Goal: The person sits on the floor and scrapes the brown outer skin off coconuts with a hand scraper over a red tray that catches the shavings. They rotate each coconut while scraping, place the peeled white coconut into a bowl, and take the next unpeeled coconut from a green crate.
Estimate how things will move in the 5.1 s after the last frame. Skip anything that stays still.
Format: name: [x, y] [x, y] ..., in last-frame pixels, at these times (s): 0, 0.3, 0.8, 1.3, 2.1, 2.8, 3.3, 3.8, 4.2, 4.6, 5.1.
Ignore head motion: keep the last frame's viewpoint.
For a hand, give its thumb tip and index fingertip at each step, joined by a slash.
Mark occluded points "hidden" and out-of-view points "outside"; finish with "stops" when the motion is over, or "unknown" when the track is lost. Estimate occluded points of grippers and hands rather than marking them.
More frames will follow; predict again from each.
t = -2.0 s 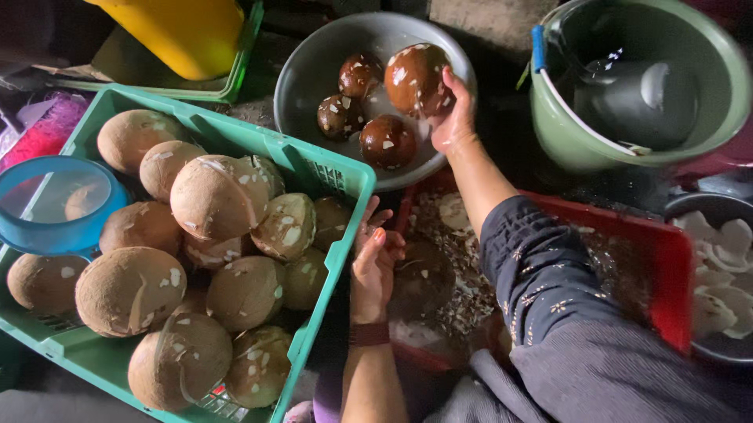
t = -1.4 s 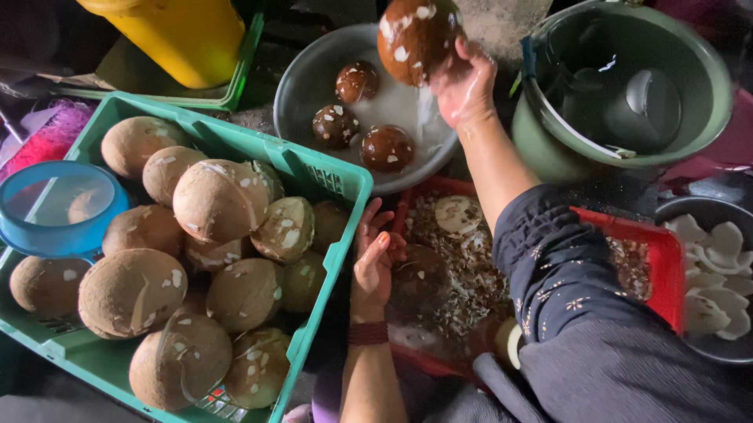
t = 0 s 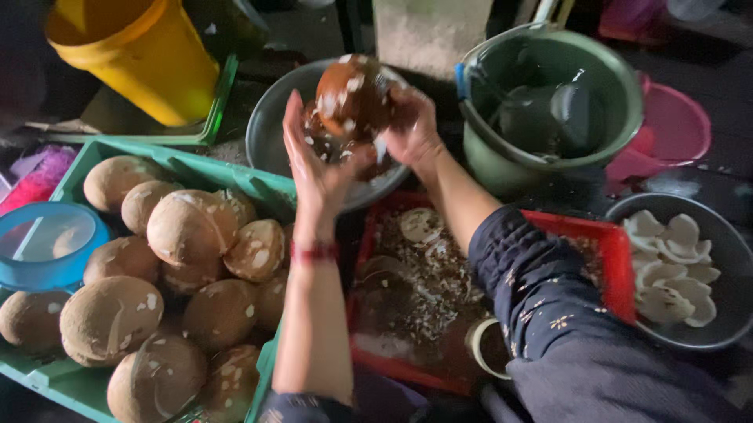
coconut with glossy brown skin and white flesh: [354, 98] [345, 91] [388, 173] [487, 320] [482, 319] [474, 321] [482, 317] stops
metal hand scraper: hidden hidden [522, 301] [532, 256] [506, 281] [459, 336] [486, 272] [490, 278] [494, 266] [495, 275] [491, 268]
left hand: [371, 151]/[298, 99] [368, 114]/[325, 70] [365, 177]/[365, 154] [502, 358]/[461, 291] [499, 362]/[465, 284] [508, 342]/[478, 285] [497, 354]/[475, 287] [494, 360]/[479, 285] [490, 351]/[485, 288] [502, 342]/[476, 286] [503, 357]/[468, 281]
right hand: [396, 88]/[379, 78] [406, 106]/[395, 93] [521, 297]/[515, 292] [548, 270]/[537, 268] [512, 280]/[503, 263] [484, 328]/[481, 307] [484, 291]/[472, 285] [490, 297]/[483, 289] [497, 291]/[486, 288] [496, 294]/[493, 283] [493, 298]/[485, 287]

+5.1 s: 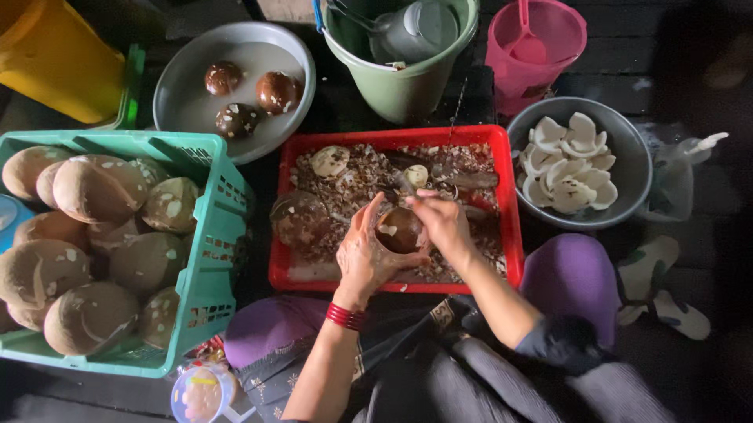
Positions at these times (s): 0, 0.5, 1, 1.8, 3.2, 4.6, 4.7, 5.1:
metal hand scraper: [409, 192] [369, 241] [381, 236] hidden [411, 201] [418, 192] [395, 209] [382, 231]
left hand: [423, 261]/[384, 203] [416, 247]/[395, 207] [422, 243]/[397, 197] [419, 253]/[401, 202] [422, 258]/[405, 203] [422, 262]/[396, 202] [424, 247]/[397, 199] [422, 257]/[398, 204]
right hand: [415, 217]/[409, 211] [391, 236]/[390, 222] [402, 236]/[406, 232] [412, 223]/[413, 223] [416, 217]/[405, 221] [424, 207]/[417, 211] [410, 226]/[409, 220] [410, 219]/[407, 209]

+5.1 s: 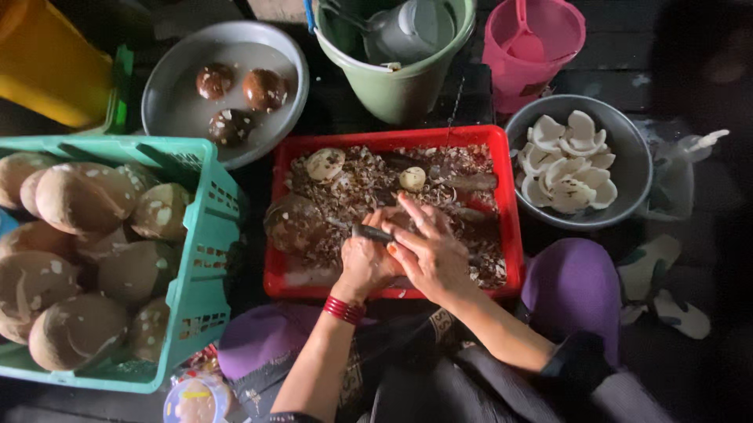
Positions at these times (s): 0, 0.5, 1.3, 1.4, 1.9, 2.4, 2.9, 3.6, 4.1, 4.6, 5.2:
coconut with glossy brown skin and white flesh: [388, 237] [400, 235] [408, 237] [408, 239] [410, 238] [402, 234] [401, 233] [396, 237] [406, 237] [406, 236] [394, 235]
metal hand scraper: [379, 235] [399, 196] hidden hidden hidden [400, 196] [409, 195] [405, 195] [402, 196] [395, 205] [386, 216]
right hand: [407, 223]/[404, 212] [402, 215]/[410, 227] [415, 210]/[407, 214] [416, 202]/[407, 209] [419, 200]/[412, 198] [404, 204]/[398, 201] [416, 204]/[404, 204] [404, 228]/[402, 219] [399, 202]/[394, 202] [415, 198]/[406, 203] [399, 223]/[400, 222]

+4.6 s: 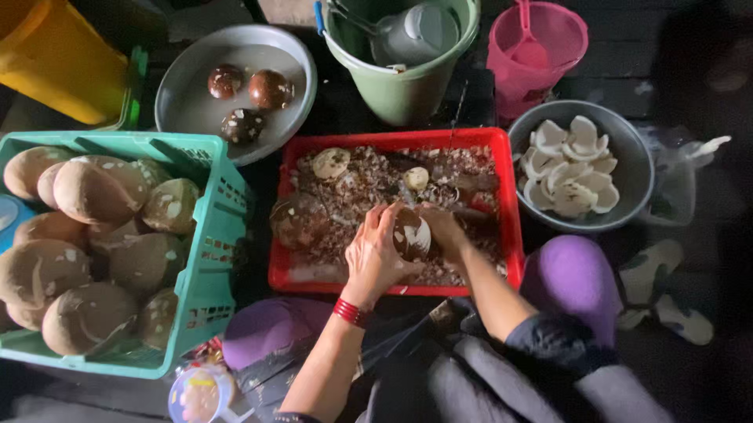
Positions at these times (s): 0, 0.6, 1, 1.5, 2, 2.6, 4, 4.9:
coconut with glossy brown skin and white flesh: [408, 235] [396, 235] [394, 241] [404, 228] [393, 237] [395, 233] [407, 230] [405, 236]
metal hand scraper: [398, 205] [390, 216] [383, 224] [407, 202] [373, 229] hidden [426, 179] [411, 194]
left hand: [424, 268]/[402, 204] [422, 250]/[395, 202] [421, 250]/[397, 203] [424, 247]/[395, 197] [420, 246]/[399, 204] [418, 254]/[395, 202] [427, 255]/[394, 202] [418, 261]/[400, 208]
right hand: [418, 199]/[409, 204] [401, 223]/[403, 222] [401, 228]/[403, 219] [416, 226]/[418, 231] [400, 238]/[395, 219] [403, 218]/[401, 212] [434, 186]/[423, 191] [419, 199]/[419, 200]

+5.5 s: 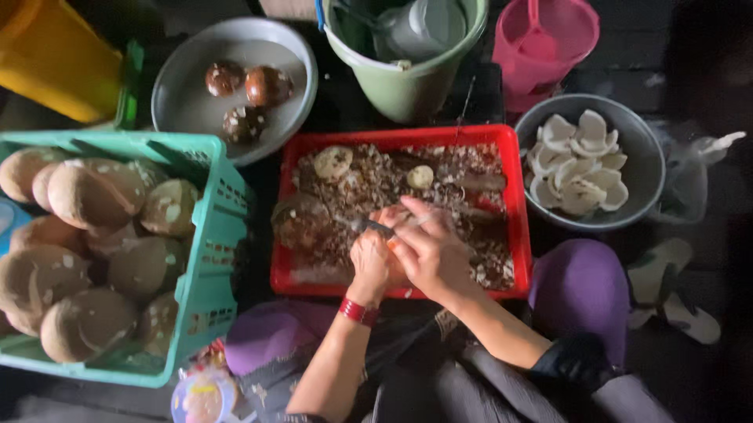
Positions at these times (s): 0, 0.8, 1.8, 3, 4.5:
coconut with glossy brown skin and white flesh: [395, 241] [412, 231] [400, 233] [398, 232] [410, 230]
metal hand scraper: [380, 228] [437, 183] hidden [383, 225] [442, 181]
left hand: [425, 256]/[401, 207] [428, 259]/[397, 204] [420, 238]/[403, 202] [428, 242]/[395, 194] [428, 262]/[391, 199]
right hand: [402, 226]/[403, 218] [434, 204]/[429, 204] [412, 237]/[412, 235] [404, 223]/[409, 219] [438, 200]/[429, 201]

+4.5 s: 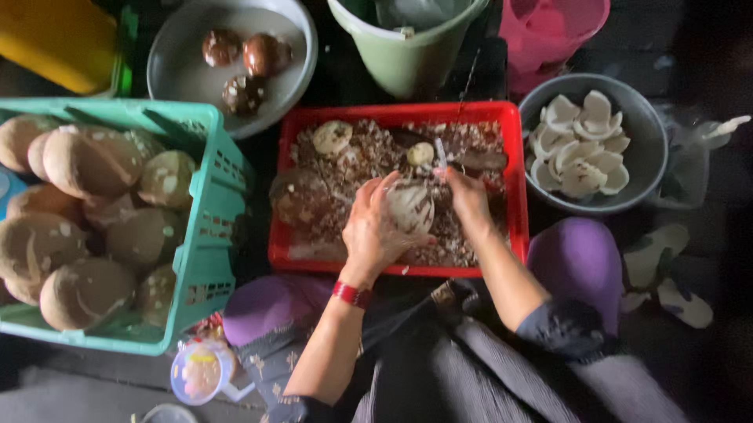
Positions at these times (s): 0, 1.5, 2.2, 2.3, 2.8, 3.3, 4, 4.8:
metal hand scraper: [442, 160] [431, 157] [414, 162] [411, 162] [429, 167] [420, 174] stops
left hand: [425, 241]/[390, 177] [427, 234]/[386, 181] [425, 229]/[399, 184] [423, 235]/[397, 186] [436, 229]/[410, 185] [428, 234]/[403, 187] [425, 224]/[396, 184] [435, 231]/[378, 188]
right hand: [438, 179]/[429, 181] [436, 177]/[422, 176] [404, 195]/[412, 194] [404, 180]/[402, 178] [444, 172]/[430, 172] [414, 192]/[408, 192] [425, 187]/[418, 182] [432, 182]/[420, 179]

